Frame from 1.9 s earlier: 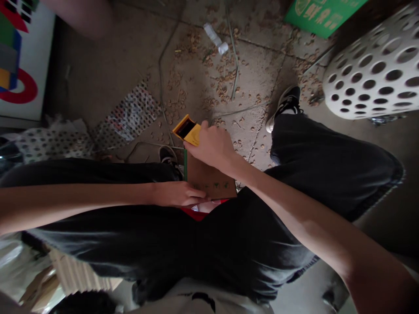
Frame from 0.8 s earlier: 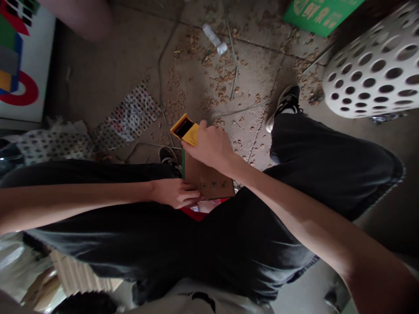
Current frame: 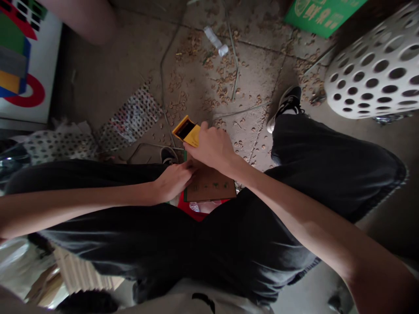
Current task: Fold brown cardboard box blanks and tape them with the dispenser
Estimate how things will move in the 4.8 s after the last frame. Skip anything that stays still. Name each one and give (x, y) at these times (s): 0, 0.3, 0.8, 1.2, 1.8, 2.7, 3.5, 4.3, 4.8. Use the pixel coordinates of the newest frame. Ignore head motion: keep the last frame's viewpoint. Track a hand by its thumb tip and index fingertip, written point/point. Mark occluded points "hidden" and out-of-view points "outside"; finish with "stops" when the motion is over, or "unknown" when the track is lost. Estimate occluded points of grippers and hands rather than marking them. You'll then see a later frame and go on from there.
yellow tape dispenser: (191, 134) (191, 136) (192, 136) (192, 135) (192, 135) (212, 150) (201, 87) (204, 57) (241, 75)
left hand: (194, 174)/(198, 172) (197, 173)/(201, 171) (198, 174)/(199, 174) (198, 171)/(199, 174) (198, 171)/(201, 175) (202, 111)/(199, 114) (195, 5)/(205, 42) (234, 51)/(178, 7) outside
right hand: (187, 141)/(202, 130) (188, 142)/(202, 130) (190, 143)/(203, 131) (189, 142)/(204, 130) (189, 143)/(203, 131) (194, 130)/(207, 128) (194, 15)/(209, 30) (234, 14)/(242, 52) (296, 30)/(285, 51)

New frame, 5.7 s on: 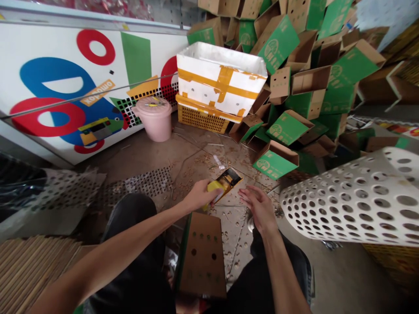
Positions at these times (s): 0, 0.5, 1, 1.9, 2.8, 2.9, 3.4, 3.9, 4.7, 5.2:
yellow tape dispenser: (221, 187) (225, 193) (226, 197) (226, 198) (224, 198) (224, 199) (217, 190) (206, 181) stops
left hand: (223, 189)/(217, 193) (223, 195)/(215, 198) (225, 200)/(217, 201) (224, 201)/(217, 201) (221, 197)/(215, 199) (222, 197)/(215, 200) (218, 186)/(210, 190) (208, 174)/(203, 178) (206, 174)/(203, 178) (205, 174)/(203, 179)
right hand: (247, 189)/(250, 186) (245, 189)/(244, 190) (245, 191)/(244, 195) (248, 193)/(249, 197) (246, 194)/(249, 202) (247, 194)/(248, 201) (251, 194)/(255, 198) (251, 191)/(248, 191) (258, 194)/(256, 200) (248, 192)/(245, 187)

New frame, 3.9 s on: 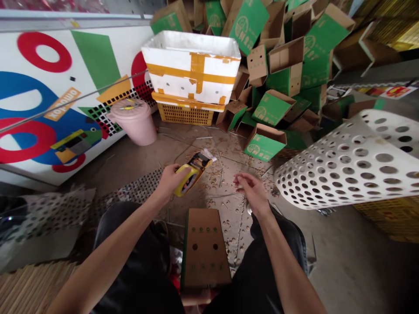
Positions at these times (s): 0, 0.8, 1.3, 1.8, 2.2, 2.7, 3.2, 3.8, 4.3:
right hand: (237, 176)/(235, 176) (246, 178)/(244, 184) (234, 178)/(232, 174) (234, 177)/(232, 176) (234, 178)/(230, 176) (232, 181)/(230, 174) (230, 181)/(227, 178) (225, 184)/(225, 177) (224, 184)/(224, 183)

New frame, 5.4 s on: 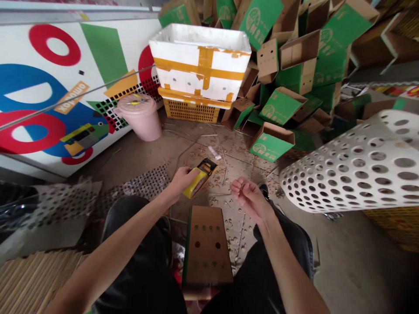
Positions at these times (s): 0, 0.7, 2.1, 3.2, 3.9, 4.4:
yellow tape dispenser: (200, 178) (207, 173) (208, 182) (201, 178) (204, 181) (208, 181)
left hand: (200, 172)/(200, 177) (212, 182)/(204, 181) (216, 188)/(209, 185) (210, 180)/(204, 180) (215, 184)/(207, 182) (219, 189)/(210, 186)
right hand: (244, 184)/(240, 185) (232, 181)/(230, 179) (216, 190)/(215, 186) (235, 181)/(233, 183) (234, 176)/(225, 197) (217, 188)/(214, 198)

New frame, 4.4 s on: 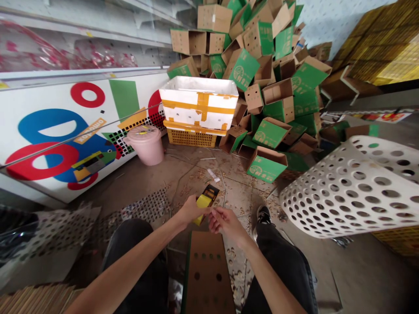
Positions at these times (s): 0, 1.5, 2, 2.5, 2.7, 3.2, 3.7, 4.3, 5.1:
yellow tape dispenser: (205, 202) (219, 212) (249, 204) (250, 205) (249, 206) (251, 207) (246, 206) (245, 208) (243, 210)
brown and green cardboard box: (208, 274) (208, 274) (208, 281) (209, 254) (195, 233) (197, 217) stops
left hand: (215, 210)/(207, 207) (205, 186)/(215, 205) outside/(224, 295) (209, 244)/(210, 223) (202, 280)/(209, 243) (190, 215)/(197, 194) (186, 217)/(195, 191) (187, 217)/(194, 191) (183, 208)/(198, 192)
right hand: (212, 208)/(210, 219) (217, 212)/(217, 205) (249, 201)/(251, 204) (250, 202)/(251, 202) (250, 203)/(251, 203) (250, 203)/(252, 203) (244, 203)/(247, 202) (243, 205)/(246, 204) (241, 206)/(244, 204)

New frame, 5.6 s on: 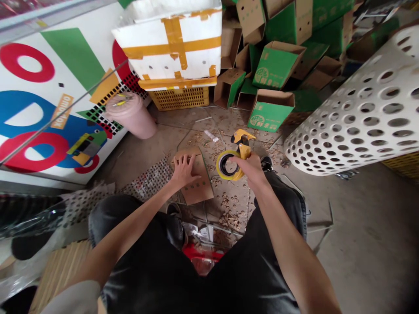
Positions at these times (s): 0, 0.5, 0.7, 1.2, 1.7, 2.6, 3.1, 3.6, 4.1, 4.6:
yellow tape dispenser: (234, 160) (236, 159) (235, 160) (234, 159) (234, 160) (236, 162) (236, 162) (235, 163) (232, 165) (195, 192)
brown and green cardboard box: (194, 176) (195, 176) (194, 176) (194, 176) (193, 176) (194, 176) (194, 177) (194, 177) (193, 182) (193, 206)
left hand: (200, 175)/(194, 155) (202, 172)/(203, 154) (201, 171)/(200, 156) (199, 169)/(200, 154) (199, 170)/(201, 150) (198, 174)/(201, 169) (199, 174)/(199, 173) (203, 175)/(202, 174) (204, 201)/(205, 200) (182, 160)/(180, 160)
right hand: (230, 157)/(236, 155) (233, 156)/(239, 154) (232, 157)/(237, 155) (232, 157)/(238, 154) (231, 159)/(238, 155) (233, 160)/(241, 157) (233, 160)/(241, 157) (232, 161)/(241, 157) (229, 167)/(239, 161) (195, 187)/(200, 187)

